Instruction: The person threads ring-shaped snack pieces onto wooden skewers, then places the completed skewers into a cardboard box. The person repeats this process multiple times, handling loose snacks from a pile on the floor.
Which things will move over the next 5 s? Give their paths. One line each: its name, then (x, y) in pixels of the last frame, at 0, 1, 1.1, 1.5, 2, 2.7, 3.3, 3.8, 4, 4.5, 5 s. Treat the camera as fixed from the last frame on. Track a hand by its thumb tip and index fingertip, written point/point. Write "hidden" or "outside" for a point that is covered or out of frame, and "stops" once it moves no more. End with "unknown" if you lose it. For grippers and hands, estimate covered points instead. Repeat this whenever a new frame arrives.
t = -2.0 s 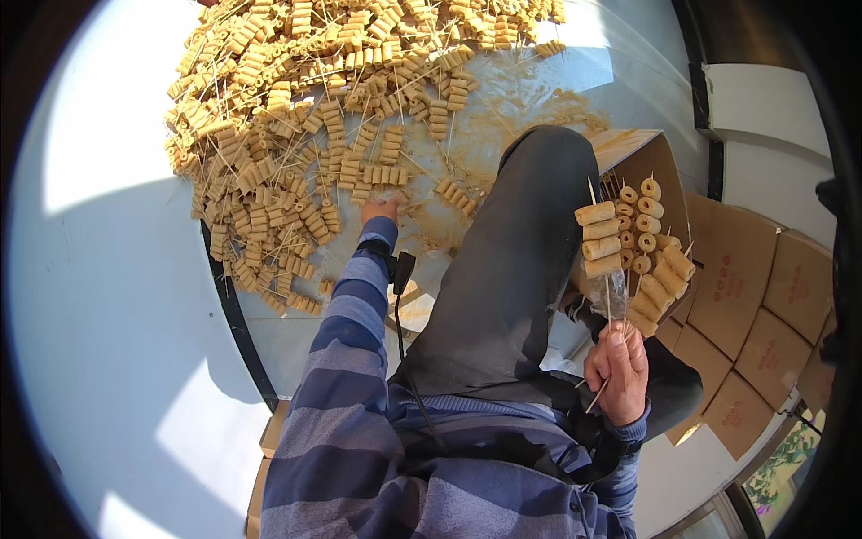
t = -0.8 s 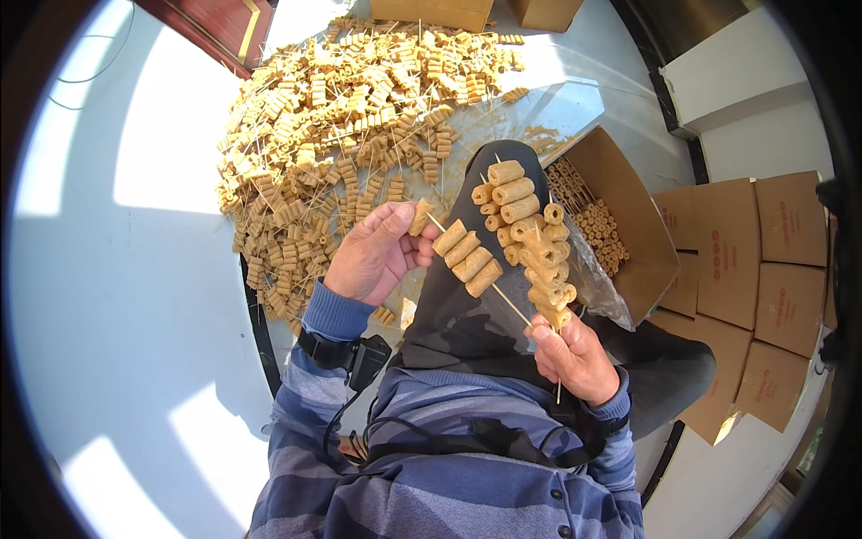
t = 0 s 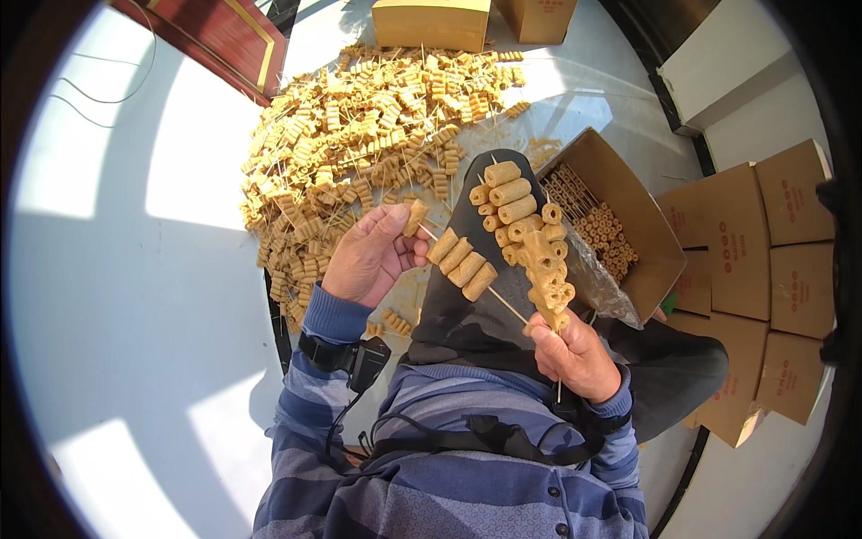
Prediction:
left hand: (396, 208)/(413, 217) (425, 225)/(444, 214) (433, 226)/(453, 217) (439, 222)/(462, 198) (450, 213)/(492, 187) (439, 199)/(491, 180) (470, 210)/(524, 196) (470, 212)/(527, 206) (465, 212)/(529, 203) (459, 211)/(529, 204) (460, 218)/(525, 197)
right hand: (536, 331)/(537, 335) (534, 327)/(534, 325) (538, 322)/(533, 323) (559, 313)/(530, 326) (558, 310)/(525, 335) (561, 297)/(521, 311) (577, 284)/(541, 302) (555, 295)/(514, 318) (559, 300)/(515, 340) (533, 311)/(498, 337) (564, 231)/(560, 195)

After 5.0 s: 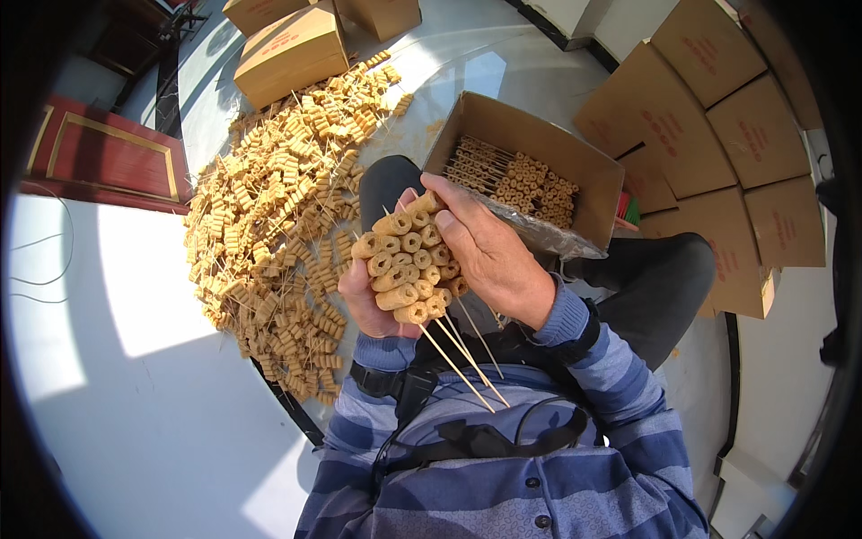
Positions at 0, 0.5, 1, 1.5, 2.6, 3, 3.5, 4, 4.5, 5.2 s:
bunch of snack skewers: (407, 263) (388, 227) (426, 188) (482, 172) (457, 188) (456, 192) (457, 192) hidden hidden hidden
left hand: (343, 257)/(406, 200) (327, 249)/(371, 194) (381, 198)/(400, 161) (283, 224)/(299, 207) (352, 265)/(345, 255) (358, 276)/(353, 266) (368, 280)/(366, 269) (388, 322)/(381, 317) (335, 307)/(326, 300) (332, 256)/(326, 258)
right hand: (444, 218)/(433, 182) (370, 287)/(425, 197) (417, 224)/(448, 173) (481, 194)/(499, 154) (457, 202)/(470, 176) (460, 214)/(468, 175) (467, 198)/(468, 175) (475, 183)/(476, 169) (512, 172)/(515, 164) (543, 215)/(542, 211)

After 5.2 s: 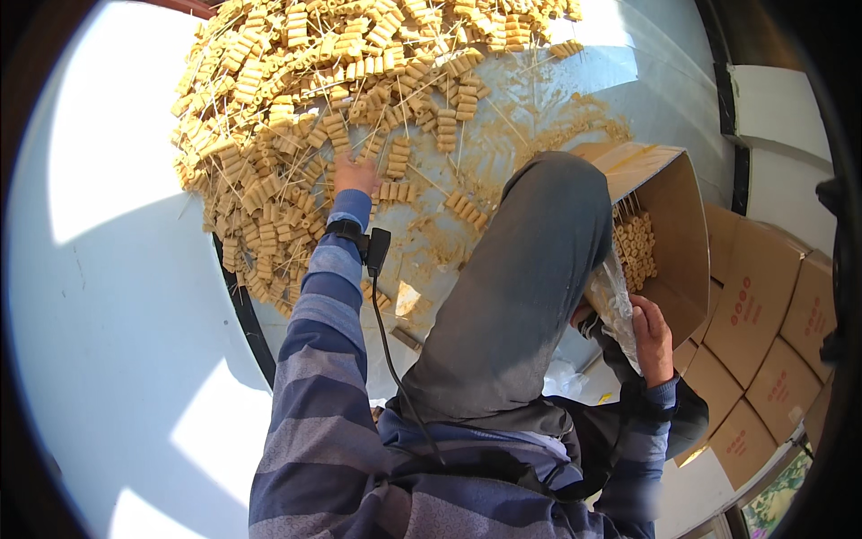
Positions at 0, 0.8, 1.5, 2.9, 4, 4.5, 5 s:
bunch of snack skewers: hidden (355, 230) (348, 190) (592, 209) (580, 245) (535, 362) (564, 359)
left hand: (372, 156)/(362, 151) (360, 270)/(354, 265) (356, 198)/(352, 193) (374, 213)/(347, 204) (367, 303)/(372, 292) (463, 410)/(480, 365) (472, 372)/(485, 354)
right hand: (637, 312)/(635, 301) (639, 312)/(632, 305) (639, 323)/(633, 316) (540, 290)/(505, 284) (545, 334)/(543, 303) (594, 373)/(596, 365) (599, 400)/(586, 400)

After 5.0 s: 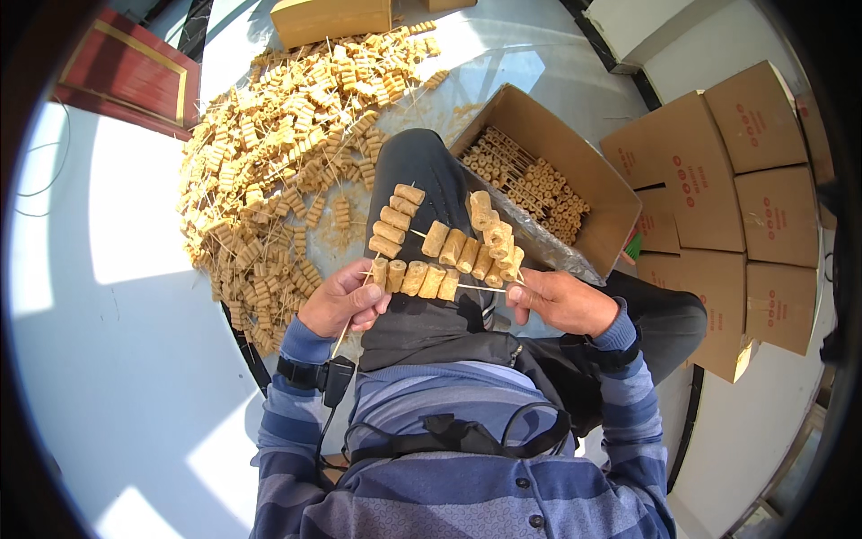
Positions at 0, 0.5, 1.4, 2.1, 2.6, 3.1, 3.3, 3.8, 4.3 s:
bunch of snack skewers: (451, 256) (487, 168) (553, 134) (502, 145) (569, 192) (576, 206) (570, 207) (543, 204) (525, 210)
left hand: (371, 279)/(390, 276) (459, 206)/(479, 200) (385, 239)/(386, 235) (315, 177)/(320, 173) (549, 270)/(547, 259) (512, 186)/(518, 182) (476, 164)/(504, 163) (463, 153)/(491, 146) (449, 153)/(492, 149)
right hand: (515, 287)/(517, 303) (480, 244)/(464, 256) (560, 196)/(546, 209) (508, 218)/(490, 235) (564, 267)/(545, 274) (561, 281)/(551, 285) (559, 280)/(550, 281) (550, 282)/(528, 289) (537, 289)/(512, 299)

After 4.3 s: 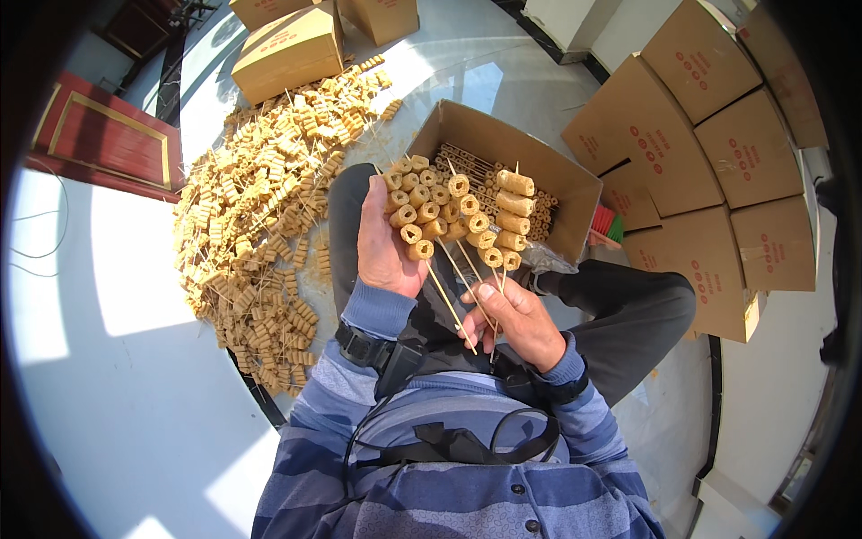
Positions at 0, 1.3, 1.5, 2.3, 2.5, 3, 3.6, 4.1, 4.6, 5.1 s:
bunch of snack skewers: (455, 213) (450, 223) (448, 226) (439, 234) (440, 230) (430, 217) (400, 204) (471, 149) (467, 149) (459, 158)
left hand: (370, 177)/(414, 164) (389, 201)/(443, 186) (394, 202)/(452, 187) (383, 210)/(448, 195) (393, 215)/(449, 191) (401, 204)/(442, 183) (346, 210)/(388, 180) (382, 166)/(394, 157) (420, 187)/(402, 157) (403, 192)/(408, 168)
right hand: (485, 286)/(467, 300) (500, 272)/(485, 295) (492, 275)/(477, 297) (502, 262)/(501, 238) (487, 233)/(493, 197) (455, 213)/(474, 174) (391, 247)/(429, 189) (467, 185)/(504, 133) (476, 178)/(481, 129) (470, 185)/(473, 141)

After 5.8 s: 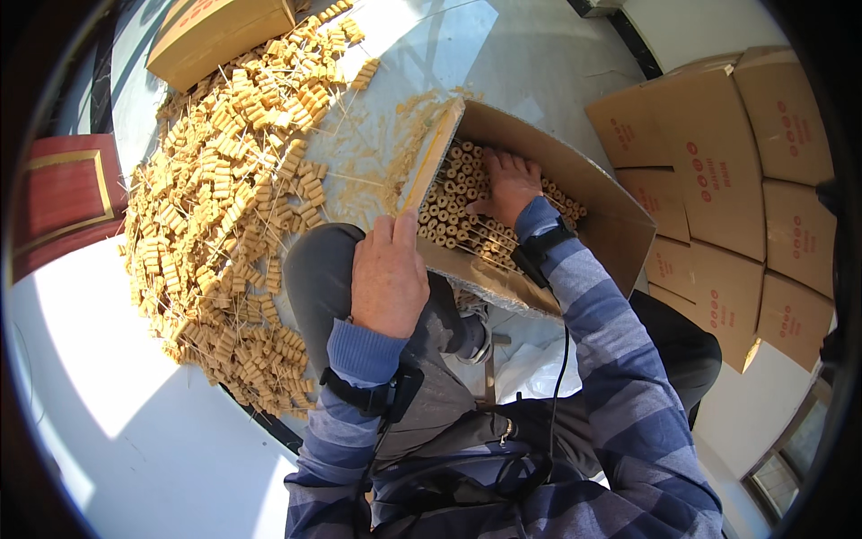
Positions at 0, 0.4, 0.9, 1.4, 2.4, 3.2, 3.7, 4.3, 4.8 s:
handful of snack skewers: hidden hidden hidden hidden hidden (227, 328) (237, 302) (229, 309) (167, 388)
left hand: (409, 251)/(412, 211) (410, 251)/(413, 211) (413, 253)/(412, 212) (413, 253)/(413, 212) (253, 340)/(250, 332) (245, 328)/(227, 321) (248, 314)/(242, 311) (237, 330)/(235, 332) (162, 388)/(173, 382)
right hand: (472, 206)/(491, 148) (468, 198)/(492, 147) (508, 198)/(525, 169) (489, 190)/(500, 163) (584, 263)/(575, 241) (540, 302)/(538, 278) (545, 315)/(543, 291) (523, 312)/(522, 286) (502, 368)/(494, 337)

